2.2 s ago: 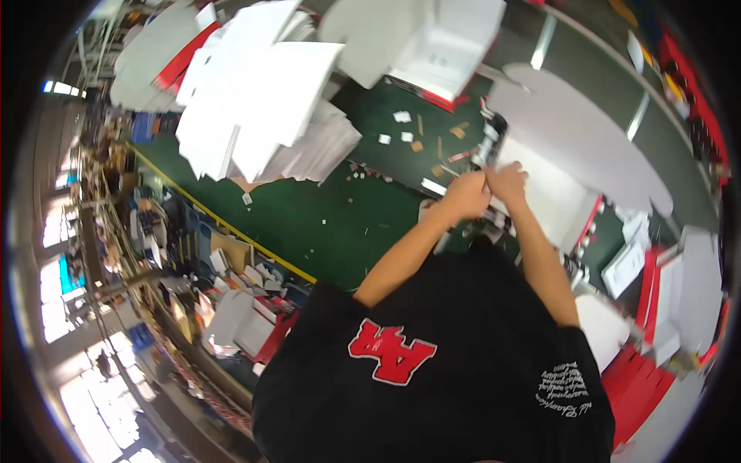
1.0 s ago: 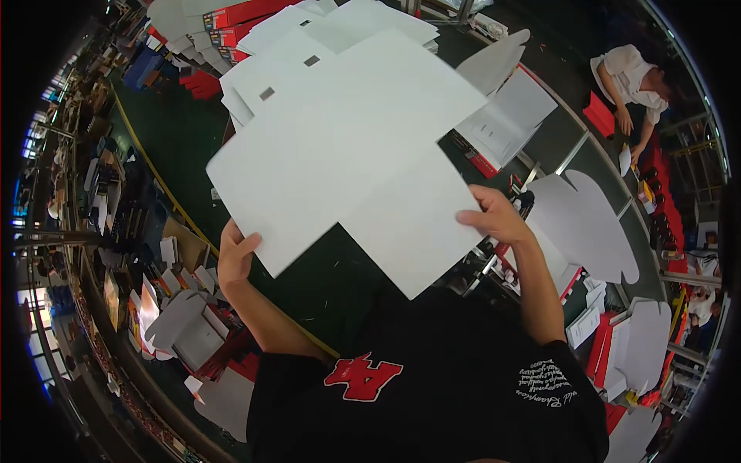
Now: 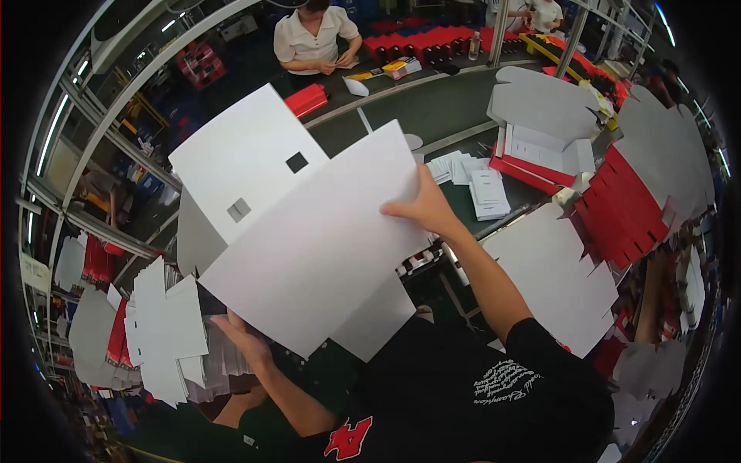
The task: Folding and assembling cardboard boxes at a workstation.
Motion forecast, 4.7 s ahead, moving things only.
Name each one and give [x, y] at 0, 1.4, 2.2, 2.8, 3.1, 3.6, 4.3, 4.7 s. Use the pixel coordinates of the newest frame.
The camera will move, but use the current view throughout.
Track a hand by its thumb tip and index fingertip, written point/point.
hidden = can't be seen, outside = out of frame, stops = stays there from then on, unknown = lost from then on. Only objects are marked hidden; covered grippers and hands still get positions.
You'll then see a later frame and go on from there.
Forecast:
white cardboard insert with two holes: [307, 226] [343, 232] [371, 245] [378, 253] [383, 256] [377, 257] [384, 255] [383, 254]
left hand: [231, 314]/[237, 297] [356, 272]/[348, 264] [386, 254]/[396, 265] [373, 264]/[380, 267] [333, 263]/[308, 260] [353, 255]/[330, 265] [355, 267]/[319, 263] [360, 269]/[327, 262]
right hand: [386, 209]/[405, 169] [385, 189]/[376, 177] [372, 215]/[364, 216] [362, 232]/[356, 228] [374, 231]/[369, 231] [372, 228]/[372, 224] [369, 229]/[374, 228] [371, 224]/[377, 223]

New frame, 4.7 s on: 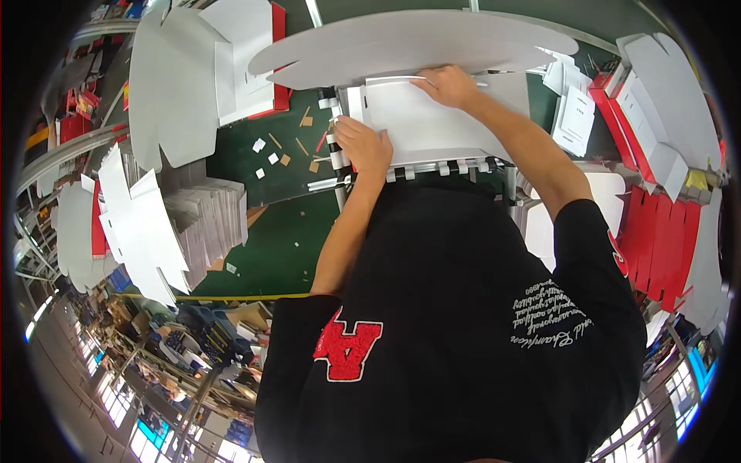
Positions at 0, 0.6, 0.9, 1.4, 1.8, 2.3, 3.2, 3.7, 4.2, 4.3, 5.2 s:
red and white cardboard box: [415, 87] [415, 87] [415, 87] [415, 87] [415, 87] [415, 87] [415, 87] [415, 87] [403, 94] [409, 98] [399, 97]
white cardboard insert with two holes: [419, 119] [416, 122] [416, 117] [418, 117] [406, 113] [406, 113] [406, 113] [406, 113] [425, 108] [435, 108] [429, 112]
white user manual booklet: hidden hidden hidden [579, 115] [571, 116] [573, 128] [560, 145] [487, 121] [405, 121] [405, 121] [397, 117]
left hand: [384, 130]/[342, 116] [368, 133]/[327, 117] [369, 137]/[343, 120] [380, 127]/[359, 102] [433, 160]/[419, 152] [434, 143]/[416, 142] [412, 143]/[409, 139] [465, 129]/[451, 116] [363, 127]/[344, 128] [370, 123]/[351, 121] [340, 90]/[348, 95]
right hand: [417, 81]/[424, 79] [469, 98]/[484, 72] [488, 116]/[500, 118] [570, 113]/[589, 122] [561, 115]/[583, 120] [596, 140]/[600, 136] [562, 145]/[570, 143] [503, 145]/[519, 131] [472, 154]/[464, 153] [468, 144]/[461, 145] [462, 147]/[458, 150]

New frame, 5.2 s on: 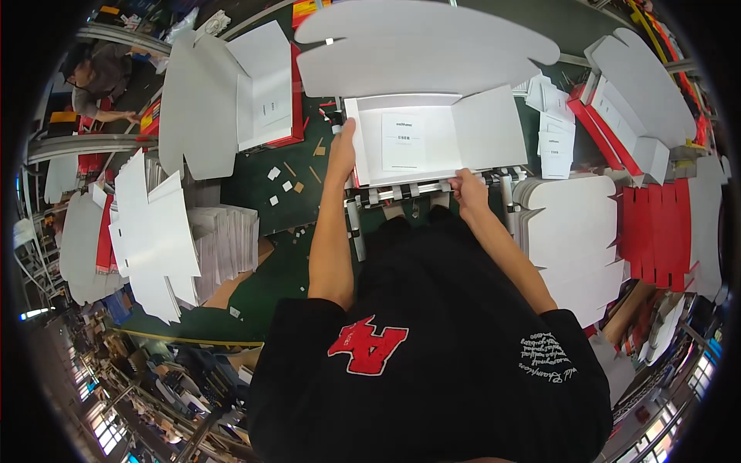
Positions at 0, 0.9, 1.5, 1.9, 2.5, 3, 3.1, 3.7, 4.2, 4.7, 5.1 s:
red and white cardboard box: [408, 116] [427, 116] [510, 51] outside outside outside stops
white cardboard insert with two holes: [431, 139] [463, 129] [542, 87] outside [501, 12] [488, 11] stops
white user manual booklet: [404, 140] [430, 133] [502, 84] outside [486, 14] [473, 4] hidden hidden hidden hidden hidden
white die-cut cardboard box blank: [567, 237] [567, 237] [567, 237] [567, 237] [567, 237] [567, 237] [567, 237] [561, 256] [561, 262] [597, 262] [570, 255]
left hand: [352, 121]/[358, 129] [369, 135]/[371, 131] [458, 76]/[416, 59] outside [350, 203]/[347, 205] [363, 199]/[357, 199] [368, 189]/[360, 189] [479, 207]/[478, 201] [543, 256]/[521, 261] [551, 307]/[547, 296] [575, 266]/[578, 246]
right hand: [462, 169]/[459, 173] [487, 165]/[482, 146] [553, 137]/[541, 113] [588, 27]/[574, 19] [501, 30]/[503, 33] [531, 82]/[524, 78] [555, 201]/[555, 197] [511, 267]/[547, 267] [533, 272]/[536, 271] [595, 286]/[594, 285] [566, 314]/[561, 301]

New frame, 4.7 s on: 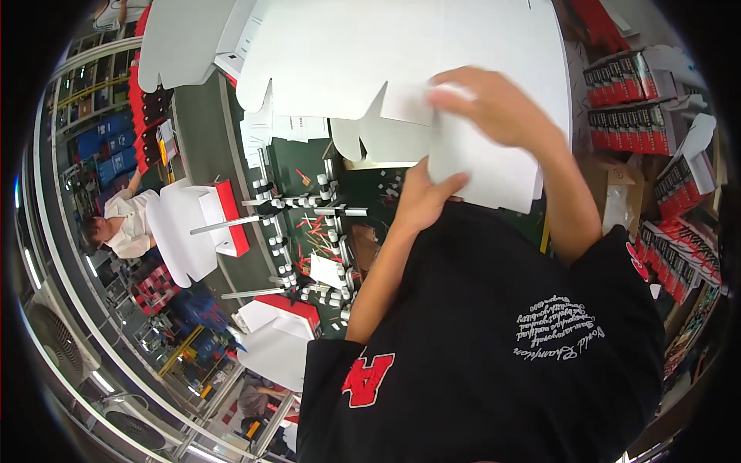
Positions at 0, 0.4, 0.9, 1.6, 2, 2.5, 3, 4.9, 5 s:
white die-cut cardboard box blank: [423, 64] [316, 248] [260, 403] [257, 332] [273, 292] [264, 315] [256, 324] [270, 297] [272, 288]
left hand: [471, 178]/[465, 165] [341, 241]/[333, 210] [310, 336]/[302, 319] [304, 338]/[298, 339] [316, 316]/[311, 327] [337, 275]/[317, 277] [347, 308]/[342, 326] [346, 240]/[324, 251] [347, 239]/[325, 250]
right hand: [451, 85]/[464, 68] [531, 95]/[515, 91] [385, 94]/[365, 102] [290, 176]/[292, 160] [301, 170]/[308, 141] [318, 161]/[309, 138] [328, 151]/[312, 116] [340, 229]/[313, 221] [341, 229]/[315, 220]

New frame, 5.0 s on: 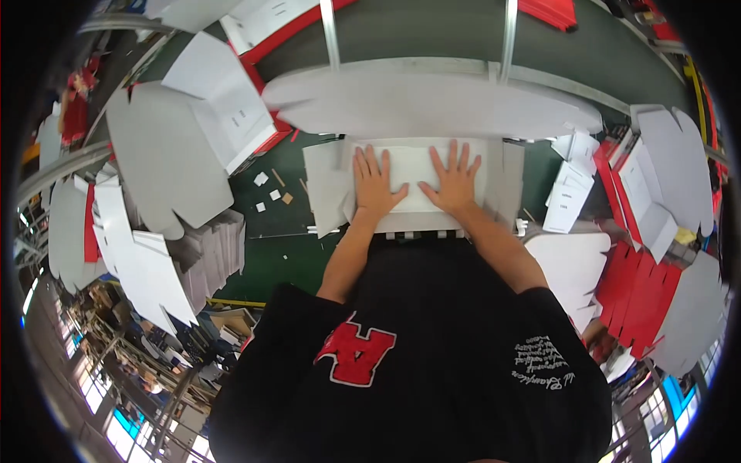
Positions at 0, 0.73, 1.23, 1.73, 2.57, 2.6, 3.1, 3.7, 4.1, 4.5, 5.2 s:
white die-cut cardboard box blank: [417, 156] [410, 157] [423, 135] [413, 157] [414, 148] [414, 150] [415, 144] [399, 145] [420, 169] stops
red and white cardboard box: [199, 127] [199, 127] [205, 143] [195, 162] [219, 163] [220, 163] [220, 162] [200, 166] [151, 151] [247, 91] [533, 69]
left hand: [408, 185]/[388, 151] [403, 188]/[393, 171] [270, 152]/[264, 144] [274, 150]/[265, 142] [299, 161]/[291, 165] [300, 160]/[292, 163] [300, 163]/[294, 161] [276, 155]/[269, 151] [248, 122]/[233, 122] [328, 160]/[334, 157] [427, 183]/[405, 185]
right hand: [426, 182]/[438, 147] [431, 181]/[438, 146] [434, 180]/[441, 144] [397, 186]/[398, 166] [408, 182]/[413, 156] [409, 182]/[413, 156] [409, 186]/[414, 160] [372, 178]/[368, 151] [349, 158]/[348, 123] [402, 86]/[418, 41] [572, 132]/[572, 109]

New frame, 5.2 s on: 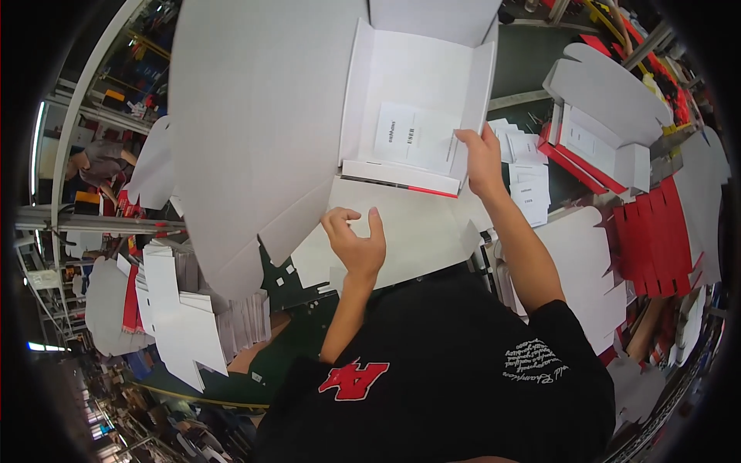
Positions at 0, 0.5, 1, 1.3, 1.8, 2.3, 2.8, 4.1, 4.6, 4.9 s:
white die-cut cardboard box blank: [399, 231] [399, 231] [399, 231] [399, 231] [376, 195] [375, 222] [382, 218] [377, 210] [368, 216] [362, 225]
red and white cardboard box: [382, 110] [446, 118] [521, 37] [484, 59] [384, 77] stops
left hand: [376, 215]/[360, 218] [390, 202]/[384, 188] [393, 265]/[368, 253] [394, 280]/[371, 266] [407, 299]/[393, 286] [387, 262]/[368, 229] [389, 267]/[373, 227] [357, 263]/[315, 241] [368, 261]/[347, 237] [366, 260]/[346, 240]
right hand: [463, 135]/[461, 122] [495, 161]/[487, 157] [517, 73]/[514, 75] [475, 80]/[477, 87] [458, 178]/[459, 168] [421, 248]/[416, 211] [419, 254]/[410, 215] [416, 255]/[408, 213] [400, 218]/[382, 197] [359, 161]/[359, 138]

